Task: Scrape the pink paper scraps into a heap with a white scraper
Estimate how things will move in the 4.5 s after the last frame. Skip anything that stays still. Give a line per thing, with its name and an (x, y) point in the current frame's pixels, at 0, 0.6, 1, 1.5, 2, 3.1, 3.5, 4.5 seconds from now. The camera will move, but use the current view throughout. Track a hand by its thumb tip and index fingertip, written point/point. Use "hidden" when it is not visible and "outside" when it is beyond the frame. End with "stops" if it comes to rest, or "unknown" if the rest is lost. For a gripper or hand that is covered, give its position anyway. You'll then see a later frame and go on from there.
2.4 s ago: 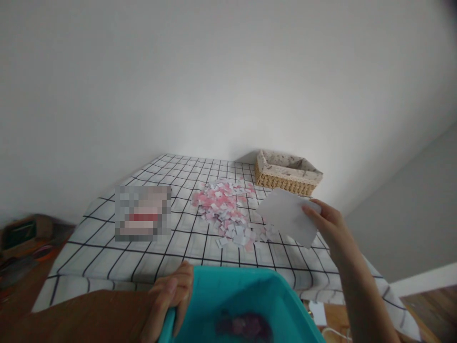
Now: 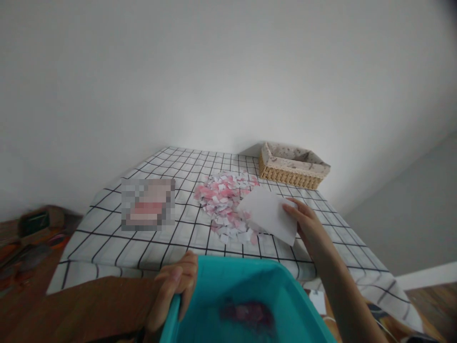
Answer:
white plastic scraper: (269, 214) (259, 210) (254, 210) (248, 209) (254, 203) (261, 198) (273, 204) (288, 224)
teal plastic tub: (246, 303) (246, 304) (245, 304) (243, 298) (242, 294) (242, 293) (242, 295) (245, 306)
right hand: (282, 205)/(278, 203) (274, 208)/(270, 205) (271, 210)/(267, 209) (266, 207)/(259, 207) (275, 201)/(265, 199) (268, 191)/(265, 192) (282, 198)/(276, 196) (301, 210)/(293, 204)

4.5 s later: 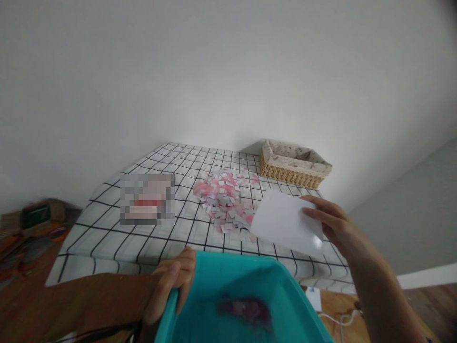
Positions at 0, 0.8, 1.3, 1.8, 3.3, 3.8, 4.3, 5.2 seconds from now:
white plastic scraper: (287, 222) (278, 209) (273, 203) (289, 209) (289, 231) (281, 227) (289, 239) (289, 240)
teal plastic tub: (243, 301) (243, 300) (241, 292) (240, 289) hidden (243, 298) (243, 300) (243, 302)

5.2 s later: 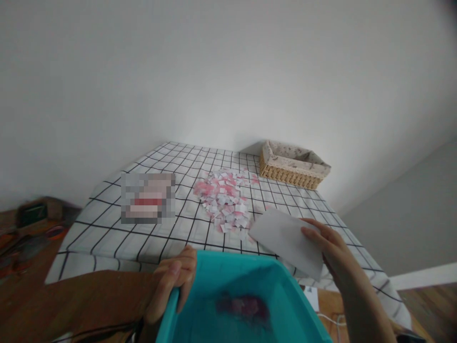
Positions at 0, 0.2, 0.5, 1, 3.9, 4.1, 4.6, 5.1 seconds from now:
white plastic scraper: (288, 240) (278, 235) (298, 229) (318, 230) (282, 220) (286, 223) (286, 245) (271, 222)
right hand: (299, 225)/(291, 220) (291, 223)/(285, 219) (314, 219)/(309, 212) (333, 220)/(328, 216) (292, 212)/(285, 207) (297, 213)/(288, 208) (297, 224)/(287, 218) (286, 211)/(280, 206)

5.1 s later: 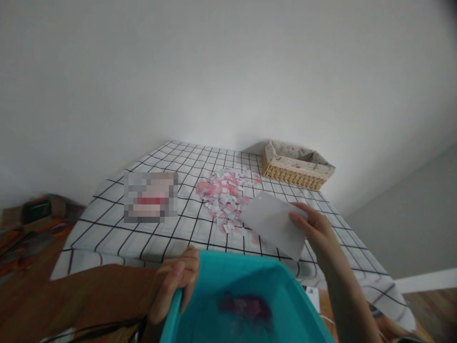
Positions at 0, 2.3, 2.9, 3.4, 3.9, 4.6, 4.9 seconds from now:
white plastic scraper: (274, 223) (256, 217) (267, 219) (281, 224) (279, 228) (279, 224) (280, 233)
right hand: (290, 211)/(283, 206) (270, 210)/(267, 207) (283, 212)/(279, 209) (298, 217)/(293, 211) (299, 222)/(290, 216) (299, 223)/(289, 212) (301, 231)/(289, 223)

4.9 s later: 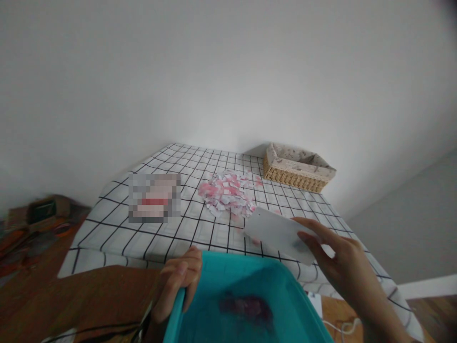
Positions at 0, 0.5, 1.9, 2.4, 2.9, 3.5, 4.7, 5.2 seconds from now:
white plastic scraper: (281, 234) (297, 231) (292, 244) (270, 234) (258, 234) (262, 239) (254, 209) (253, 212)
right hand: (301, 232)/(289, 225) (317, 232)/(311, 221) (304, 229)/(298, 223) (282, 220)/(274, 213) (266, 219)/(258, 214) (278, 228)/(265, 220) (272, 205)/(264, 198) (273, 208)/(262, 205)

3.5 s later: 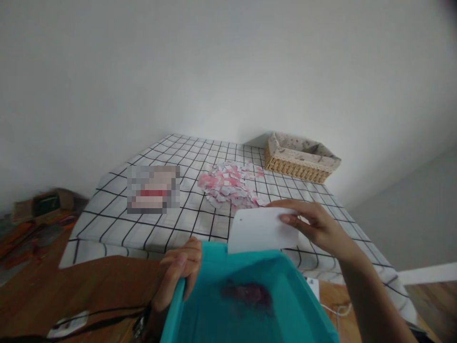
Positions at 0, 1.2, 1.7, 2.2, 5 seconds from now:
white plastic scraper: (263, 230) (255, 200) (254, 203) (264, 206) (272, 216)
teal plastic tub: (248, 293) hidden hidden (245, 280) (246, 284)
right hand: (280, 218)/(265, 211) (273, 195)/(265, 188) (274, 198)/(263, 196) (286, 204)/(275, 201) (292, 215)/(283, 209)

